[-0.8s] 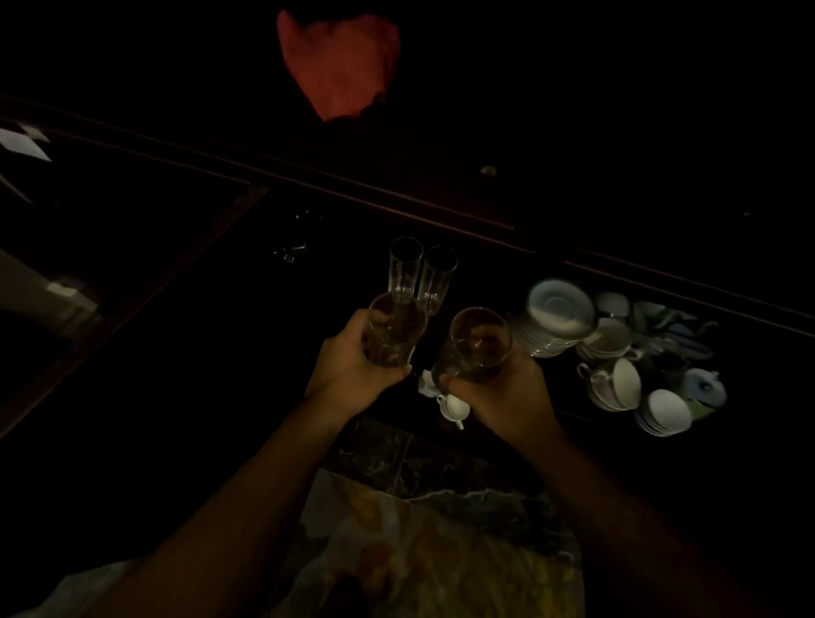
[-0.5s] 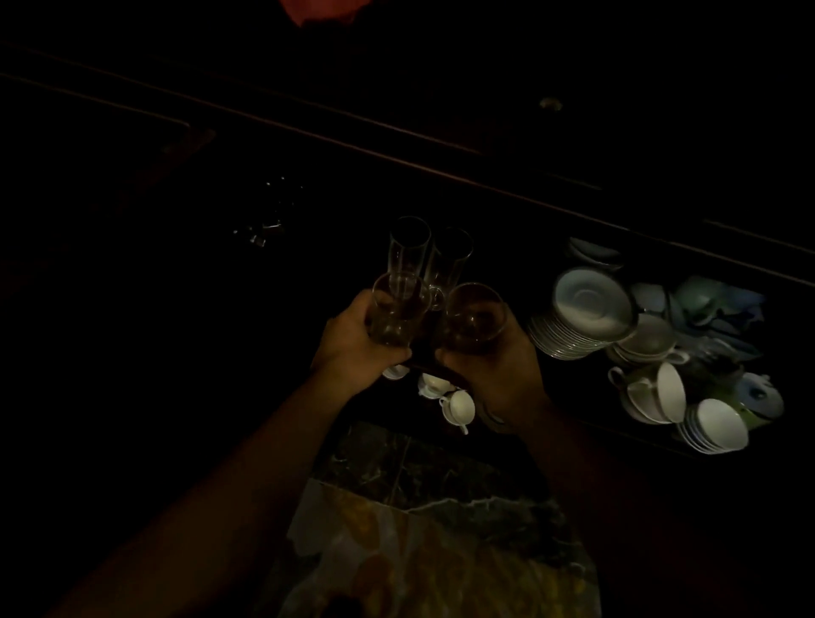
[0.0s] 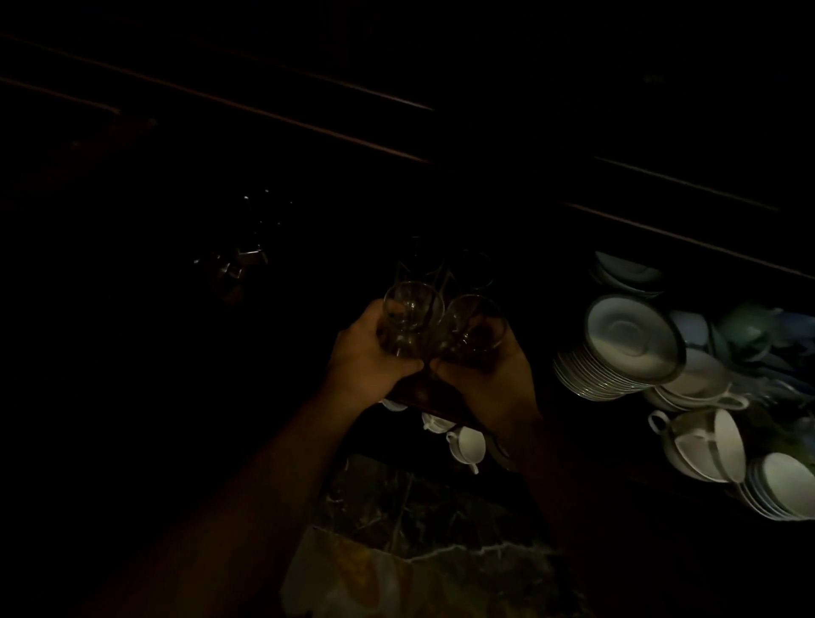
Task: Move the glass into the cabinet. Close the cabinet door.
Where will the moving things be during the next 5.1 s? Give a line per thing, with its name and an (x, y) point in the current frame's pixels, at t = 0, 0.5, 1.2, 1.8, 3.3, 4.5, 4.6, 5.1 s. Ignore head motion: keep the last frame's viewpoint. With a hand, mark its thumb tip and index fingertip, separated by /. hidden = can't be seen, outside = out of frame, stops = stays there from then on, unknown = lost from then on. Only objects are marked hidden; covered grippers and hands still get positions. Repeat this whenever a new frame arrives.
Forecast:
clear drinking glass: (411, 320) (412, 316) (410, 303) (408, 314) hidden hidden hidden hidden
dark wooden cabinet door: hidden hidden hidden hidden outside (454, 448) stops
left hand: (422, 364)/(411, 312) (424, 359)/(411, 310) (417, 348)/(404, 300) (419, 367)/(391, 304) unknown

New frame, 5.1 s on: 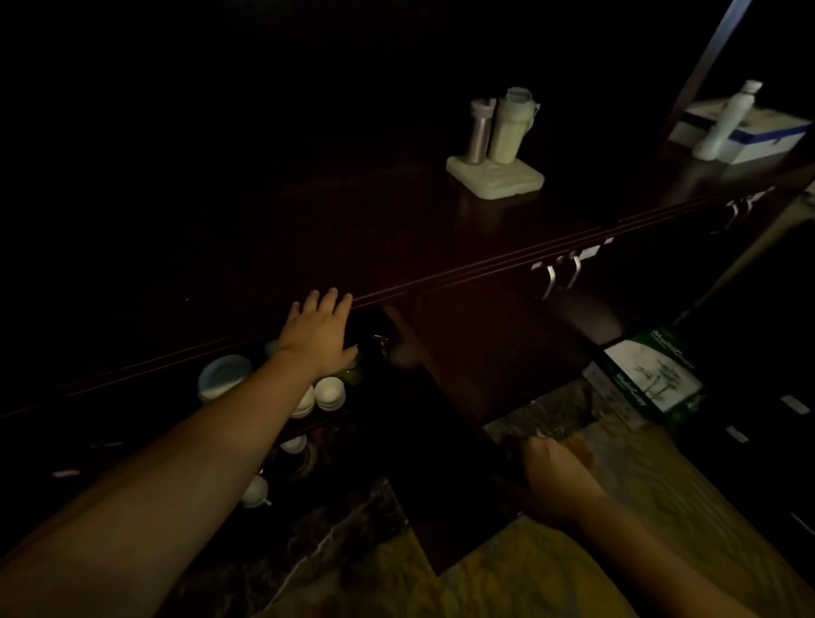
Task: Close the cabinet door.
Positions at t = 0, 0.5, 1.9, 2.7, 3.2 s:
dark wooden cabinet door: (57, 510) (57, 510) (57, 510) (16, 525) (41, 507)
dark wooden cabinet door: (442, 440) (350, 438) (268, 426) (272, 411) (282, 402)
left hand: (359, 347)/(346, 290) (287, 373)/(277, 320) (5, 451)/outside (103, 457)/(94, 405) (112, 440)/(109, 367)
right hand: (491, 473)/(509, 478) (325, 501)/(346, 483) (165, 416)/(204, 385) (195, 403)/(182, 346) (198, 393)/(187, 336)

